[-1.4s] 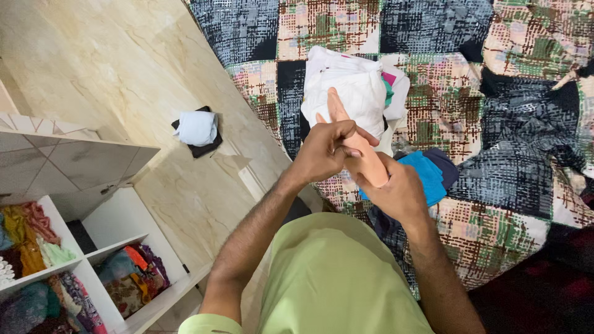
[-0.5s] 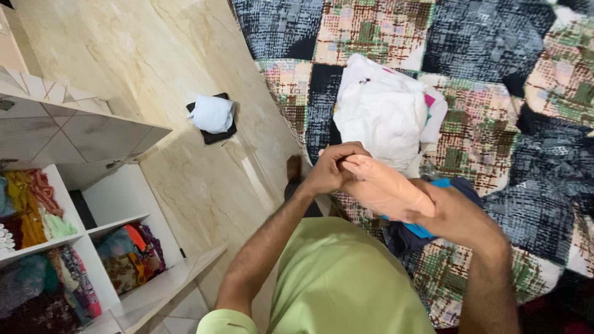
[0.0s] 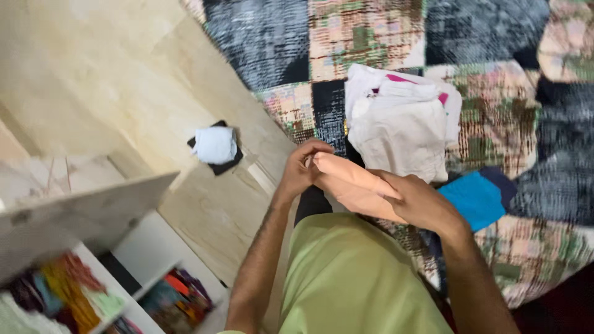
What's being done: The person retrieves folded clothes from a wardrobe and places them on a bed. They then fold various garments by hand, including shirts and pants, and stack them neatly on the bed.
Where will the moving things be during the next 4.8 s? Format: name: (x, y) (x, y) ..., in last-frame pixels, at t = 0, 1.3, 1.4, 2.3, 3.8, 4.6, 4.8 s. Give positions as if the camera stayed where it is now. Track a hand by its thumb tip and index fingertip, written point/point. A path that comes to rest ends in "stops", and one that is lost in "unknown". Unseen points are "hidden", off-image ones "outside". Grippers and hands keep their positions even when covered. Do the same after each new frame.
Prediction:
peach folded garment: (357, 186) outside outside stops
bright blue garment: (473, 199) (473, 199) (473, 199) (476, 201) (559, 252) outside (589, 292)
left hand: (328, 161)/(330, 151) (454, 234)/(453, 229) (447, 227)/(443, 223) (407, 237)/(404, 231) (494, 249)/(492, 227) (540, 249)/(543, 221) (549, 264)/(541, 242)
right hand: (393, 197)/(370, 174) (540, 272)/(545, 267) (484, 261)/(482, 257) (468, 208)/(474, 204) (563, 241)/(554, 217) (525, 303)/(575, 253) (512, 273)/(517, 256)

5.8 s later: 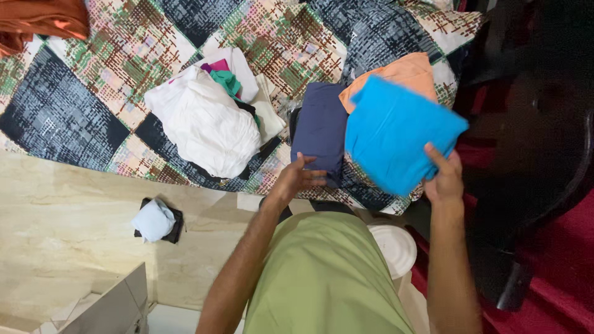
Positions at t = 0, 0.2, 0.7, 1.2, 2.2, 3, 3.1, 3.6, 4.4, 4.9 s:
bright blue garment: (401, 133) (418, 94) (400, 108) (390, 112) stops
navy folded garment: (320, 130) (320, 130) (320, 130) (312, 129) (201, 240) (127, 314) outside outside outside outside
left hand: (299, 153)/(315, 159) (290, 161)/(307, 166) (269, 179)/(285, 180) (269, 187)/(282, 187) (253, 177)/(290, 177) (170, 239)/(195, 216) (165, 243)/(191, 221) (154, 245)/(182, 228) (137, 247)/(169, 234) (193, 250)/(202, 212)
right hand: (428, 146)/(427, 130) (434, 126)/(437, 111) (415, 139)/(428, 136) (330, 154)/(335, 154) (325, 199)/(309, 181) (293, 175)/(293, 168) (288, 180)/(282, 167) (233, 224)/(229, 200) (206, 220)/(211, 199) (224, 207)/(212, 191)

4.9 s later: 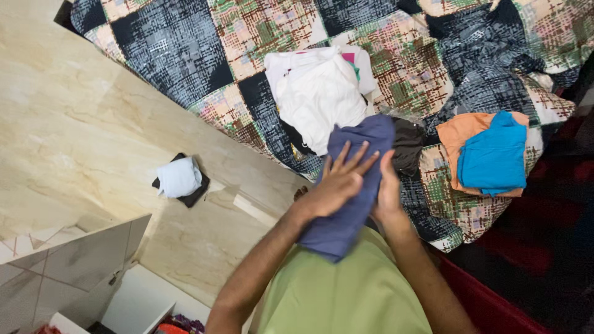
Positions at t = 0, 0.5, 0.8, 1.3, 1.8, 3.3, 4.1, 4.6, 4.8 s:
navy folded garment: (351, 186) (400, 149) (432, 151) (495, 153) (520, 174) (511, 135) (484, 138) stops
black garment in clear plastic bag: (407, 144) (407, 144) (407, 144) (407, 144) (407, 144) (407, 144) (402, 137) (399, 141) (399, 128)
left hand: (361, 180)/(372, 154) (377, 130)/(370, 101) (398, 112)/(393, 120) (447, 136)/(427, 147) (470, 128)/(462, 125) (368, 169)/(363, 167) (319, 204)/(316, 201) (309, 205)/(309, 201) (309, 194)/(308, 191)
right hand: (394, 157)/(367, 144) (407, 153)/(407, 155) (423, 155)/(421, 164) (448, 180)/(441, 167) (509, 183)/(505, 171) (472, 151)/(487, 135) (400, 148)/(397, 157) (402, 166)/(401, 167) (401, 146)/(418, 132)

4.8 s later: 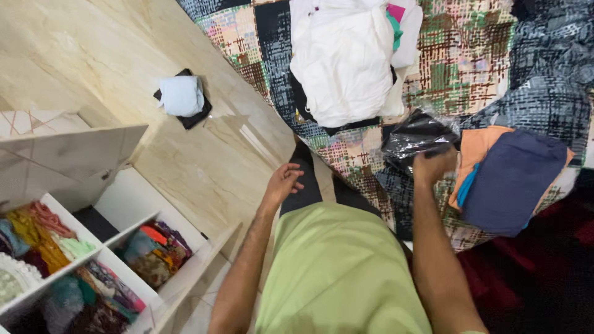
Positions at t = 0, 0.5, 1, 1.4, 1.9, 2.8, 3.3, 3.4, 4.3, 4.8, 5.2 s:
black garment in clear plastic bag: (418, 139) (431, 150) stops
off-white crumpled garment: (343, 70) (355, 70) (371, 67) (282, 47) (240, 69) (265, 56) (274, 67) (275, 64) (320, 74) (410, 131) (492, 186)
left hand: (296, 171)/(297, 166) (283, 142)/(287, 139) (278, 118)/(283, 116) (269, 56)/(313, 58) (225, 53)/(267, 36) (242, 59)/(275, 46) (224, 54)/(277, 52) (232, 52)/(279, 56) (298, 73)/(300, 72) (393, 113)/(391, 110) (481, 166)/(476, 157)
right hand: (420, 148)/(447, 140) (371, 109)/(379, 107) (416, 96)/(415, 80) (297, 111)/(302, 77) (246, 154)/(222, 110) (280, 45)/(289, 23) (298, 21)/outside (317, 19)/outside (401, 77)/(354, 51) (431, 134)/(406, 121) (461, 210)/(457, 187)

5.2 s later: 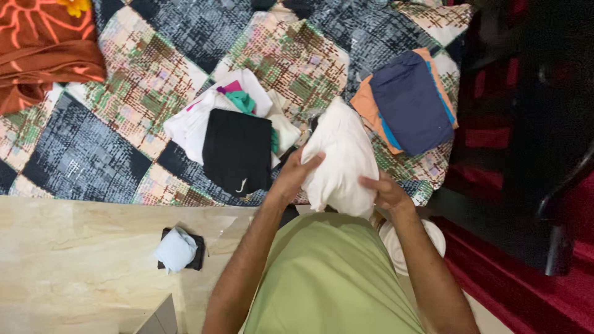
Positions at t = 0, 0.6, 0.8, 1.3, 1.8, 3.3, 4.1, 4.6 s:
off-white crumpled garment: (340, 160) (385, 116) (364, 92) (327, 77) (327, 84) (315, 97) stops
black folded garment: (238, 150) (238, 150) (238, 150) (238, 150) (238, 150) (200, 249) (137, 223) (133, 186)
left hand: (325, 153)/(328, 145) (333, 155)/(329, 151) (309, 181)/(309, 179) (296, 222)/(301, 221) (287, 229)/(291, 227) (185, 242)/(198, 221) (104, 247)/(110, 228) (164, 243)/(180, 237)
right hand: (361, 179)/(352, 164) (397, 127)/(389, 118) (370, 101)/(364, 92) (336, 84)/(334, 81) (343, 110)/(347, 88) (244, 261)/(214, 272) (167, 210)/(143, 220) (220, 197)/(212, 193)

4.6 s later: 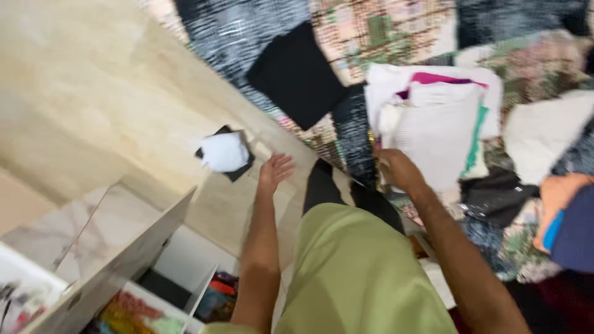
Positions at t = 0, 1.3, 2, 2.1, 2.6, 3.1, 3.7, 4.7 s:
white finely striped garment: (434, 135) (433, 134) (455, 125) (454, 124) (437, 125) (433, 139) (382, 163) (363, 174)
left hand: (274, 152)/(285, 153) (432, 208)/(446, 165) (443, 159)/(465, 139) (441, 159)/(463, 138) (431, 170)/(461, 137) (444, 182)/(451, 143) (385, 192)/(377, 149) (362, 198)/(348, 172)
right hand: (384, 165)/(377, 154) (440, 171)/(440, 158) (397, 196)/(387, 190) (383, 201)/(373, 202) (434, 153)/(421, 141) (481, 164)/(439, 143) (392, 164)/(383, 165) (373, 182)/(368, 155)

